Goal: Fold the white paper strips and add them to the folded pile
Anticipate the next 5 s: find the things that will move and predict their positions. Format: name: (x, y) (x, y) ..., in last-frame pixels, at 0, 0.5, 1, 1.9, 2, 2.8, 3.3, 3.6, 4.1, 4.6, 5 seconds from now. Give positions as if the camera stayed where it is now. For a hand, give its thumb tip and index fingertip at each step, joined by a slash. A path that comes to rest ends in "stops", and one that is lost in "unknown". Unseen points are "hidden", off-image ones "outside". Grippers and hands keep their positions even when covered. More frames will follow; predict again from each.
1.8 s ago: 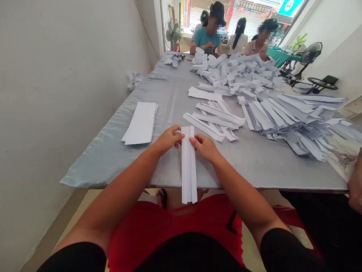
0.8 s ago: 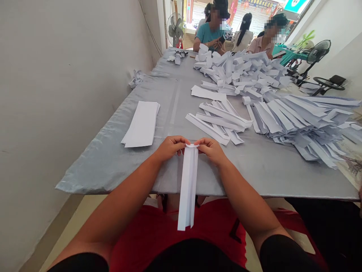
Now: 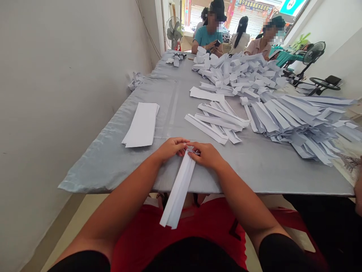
white paper strip: (180, 187) (214, 135) (224, 115) (221, 113) stops
white paper strip: (141, 124) (141, 124) (141, 124) (144, 122) (144, 123) (178, 141) (185, 152) stops
left hand: (189, 147)/(190, 145) (176, 126)/(179, 132) (177, 126)/(180, 133) (137, 142)/(143, 146) (138, 142)/(141, 147) (187, 162)/(180, 164) (188, 172)/(192, 168) (191, 189)/(195, 181) (195, 196)/(193, 179) (194, 196)/(194, 181) (194, 197)/(195, 181)
right hand: (189, 154)/(184, 147) (244, 122)/(241, 118) (236, 128)/(240, 123) (235, 130)/(233, 127) (235, 130)/(233, 127) (216, 139)/(212, 135) (194, 170)/(192, 171) (194, 169)/(192, 170) (195, 169)/(193, 170) (195, 168)/(191, 169) (195, 168)/(191, 167)

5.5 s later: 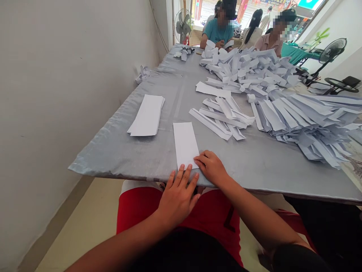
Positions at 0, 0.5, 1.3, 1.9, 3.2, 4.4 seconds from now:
white paper strip: (186, 146) (186, 146) (186, 145) (187, 146) (208, 168) (203, 160)
left hand: (198, 192)/(198, 174) (198, 192)/(196, 173) (194, 192)/(190, 171) (189, 188)/(187, 172) (188, 183)/(187, 190) (193, 186)/(192, 170)
right hand: (196, 160)/(192, 160) (197, 160)/(192, 160) (200, 177)/(194, 166) (198, 176)/(193, 165) (208, 176)/(205, 168) (214, 162)/(213, 163)

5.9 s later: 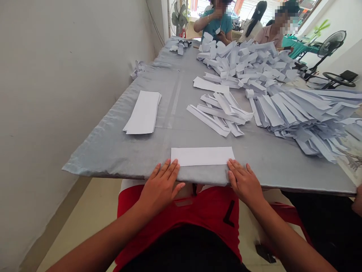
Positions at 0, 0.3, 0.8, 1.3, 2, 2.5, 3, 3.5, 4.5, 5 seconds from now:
white paper strip: (203, 156) (201, 160) (200, 159) (200, 162) (201, 162) (200, 162) (201, 162) (194, 164) (194, 195) (191, 198)
left hand: (183, 182)/(180, 165) (182, 170)/(176, 168) (187, 162)/(191, 150) (187, 164)/(192, 159) (185, 165)/(191, 158) (176, 164)/(183, 157) (169, 163)/(171, 154) (172, 160)/(171, 148) (189, 157)/(190, 155) (184, 159)/(187, 160)
right hand: (230, 172)/(226, 162) (221, 165)/(221, 155) (207, 162)/(207, 149) (207, 163)/(204, 158) (206, 163)/(201, 157) (215, 165)/(210, 156) (231, 165)/(227, 157) (203, 172)/(201, 160) (198, 156)/(195, 153) (200, 160)/(193, 159)

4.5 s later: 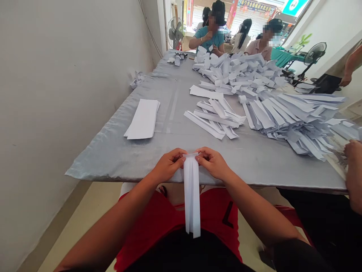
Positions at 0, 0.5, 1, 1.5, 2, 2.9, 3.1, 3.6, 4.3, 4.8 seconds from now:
white paper strip: (192, 195) (189, 198) (189, 194) (193, 178) (213, 117) stops
white paper strip: (143, 119) (143, 119) (143, 119) (143, 119) (143, 119) (144, 119) (145, 117) (168, 121) (184, 136) (183, 139)
left hand: (187, 159)/(188, 157) (182, 161)/(185, 162) (184, 158)/(186, 160) (173, 147)/(174, 142) (155, 144)/(158, 140) (138, 138)/(140, 138) (135, 133)/(135, 137) (171, 143)/(171, 144) (185, 153)/(187, 154) (188, 155)/(187, 158)
right hand: (195, 158)/(192, 156) (197, 162)/(191, 161) (194, 166)/(187, 157) (211, 143)/(203, 139) (224, 125)/(226, 120) (213, 143)/(208, 142) (213, 142)/(208, 142) (212, 142)/(208, 142) (211, 144)/(206, 143) (191, 158)/(191, 159)

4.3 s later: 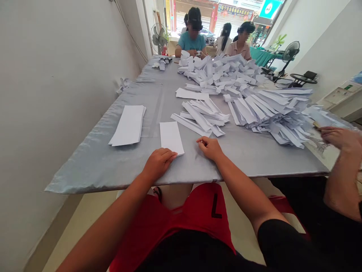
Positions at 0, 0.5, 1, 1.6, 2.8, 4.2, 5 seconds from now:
white paper strip: (171, 139) (171, 141) (172, 141) (173, 141) (173, 142) (175, 149) (186, 161)
left hand: (175, 156)/(177, 156) (177, 157)/(177, 160) (166, 158)/(171, 154) (184, 176)/(180, 162) (170, 171)/(170, 162) (175, 173)/(176, 168) (164, 175)/(168, 179)
right hand: (200, 144)/(195, 144) (181, 159)/(182, 161) (182, 153)/(182, 157) (182, 154)/(182, 156) (187, 165)/(183, 160) (183, 171)/(183, 161) (195, 167)/(193, 167)

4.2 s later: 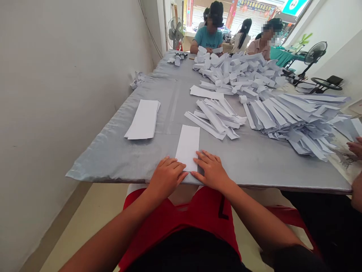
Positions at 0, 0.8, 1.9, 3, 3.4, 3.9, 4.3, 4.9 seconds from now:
white paper strip: (188, 148) (198, 161) (200, 160) (201, 161) (202, 162) (202, 164) stops
left hand: (185, 172)/(186, 167) (175, 172)/(178, 177) (179, 171)/(184, 165) (189, 185)/(188, 170) (187, 185)/(189, 169) (186, 183)/(190, 169) (187, 183)/(189, 169) (185, 168)/(185, 169)
right hand: (193, 171)/(193, 160) (206, 168)/(204, 168) (205, 162)/(204, 163) (205, 176)/(201, 164) (211, 178)/(207, 165) (217, 165)/(217, 170) stops

